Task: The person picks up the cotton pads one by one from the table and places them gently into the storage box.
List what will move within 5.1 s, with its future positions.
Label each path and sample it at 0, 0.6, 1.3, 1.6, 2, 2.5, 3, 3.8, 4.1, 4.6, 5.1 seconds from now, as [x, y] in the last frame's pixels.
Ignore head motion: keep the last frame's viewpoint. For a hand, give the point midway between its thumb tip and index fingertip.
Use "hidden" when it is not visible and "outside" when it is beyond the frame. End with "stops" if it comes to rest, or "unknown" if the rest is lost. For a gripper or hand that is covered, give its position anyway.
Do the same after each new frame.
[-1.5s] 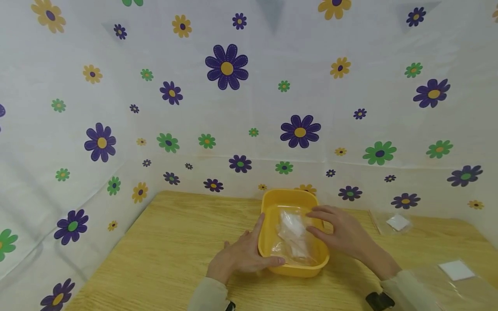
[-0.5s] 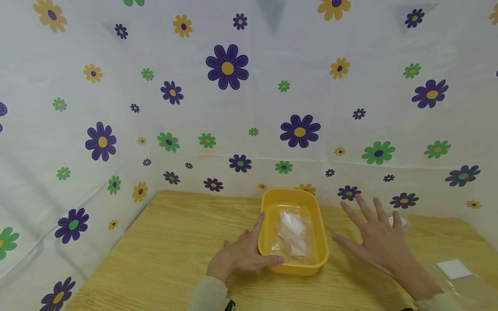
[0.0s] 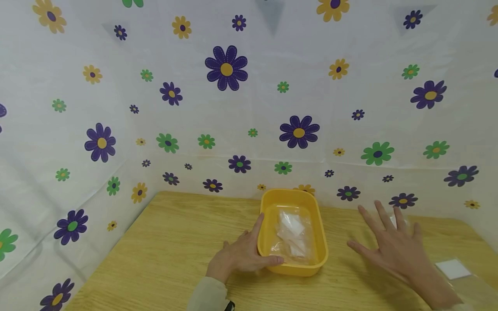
cotton pad in large clear bag: [459, 278] [459, 278] [459, 278] [459, 278] [445, 274] [431, 270] [427, 268] [427, 269] [425, 268] [420, 258] [402, 246]
right hand: [351, 221] [379, 227] [407, 240] [420, 244] unknown

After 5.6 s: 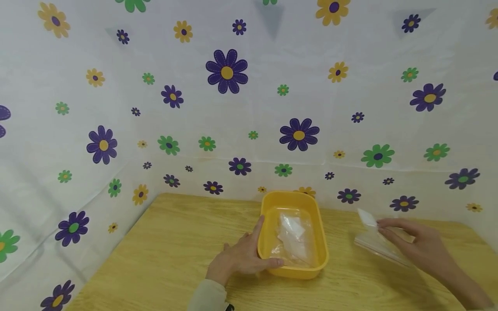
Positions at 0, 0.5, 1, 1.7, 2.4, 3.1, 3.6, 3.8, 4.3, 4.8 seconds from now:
cotton pad in large clear bag: [377, 236] [358, 231] [339, 231] [319, 228] [302, 232] [291, 237] [285, 240] [285, 241] [286, 240] [292, 239]
right hand: [376, 226] [358, 221] [339, 221] [322, 219] [305, 223] [293, 231] [287, 238] [286, 240] [287, 237] [290, 221]

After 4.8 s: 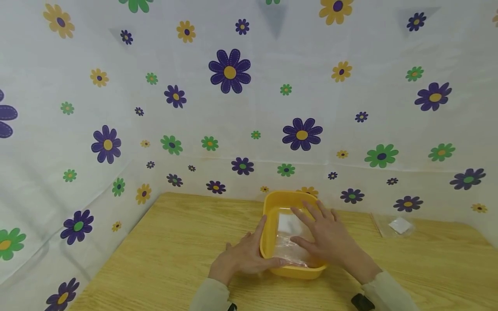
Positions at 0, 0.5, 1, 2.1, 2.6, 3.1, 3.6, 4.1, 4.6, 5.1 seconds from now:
cotton pad in small clear bag: [395, 225] [395, 225] [395, 225] [395, 225] [395, 225] [392, 231] [392, 240] [389, 240] [388, 237] [387, 236]
right hand: [292, 221] [306, 215] [322, 213] [360, 218] [377, 216] [389, 222] [385, 235] [386, 231] [385, 235] [387, 237]

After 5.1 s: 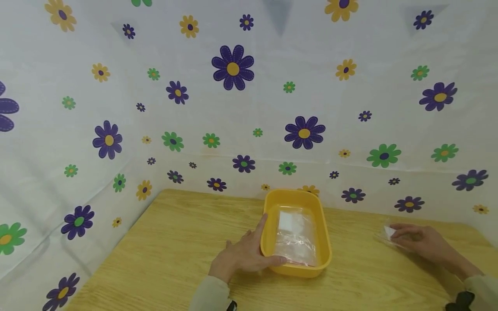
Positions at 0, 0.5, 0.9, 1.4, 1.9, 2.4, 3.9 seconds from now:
cotton pad in small clear bag: [390, 236] [389, 235] [389, 236] [378, 232] [360, 228] [336, 225] hidden
right hand: [387, 237] [388, 237] [389, 239] [380, 237] [364, 235] [340, 233] unknown

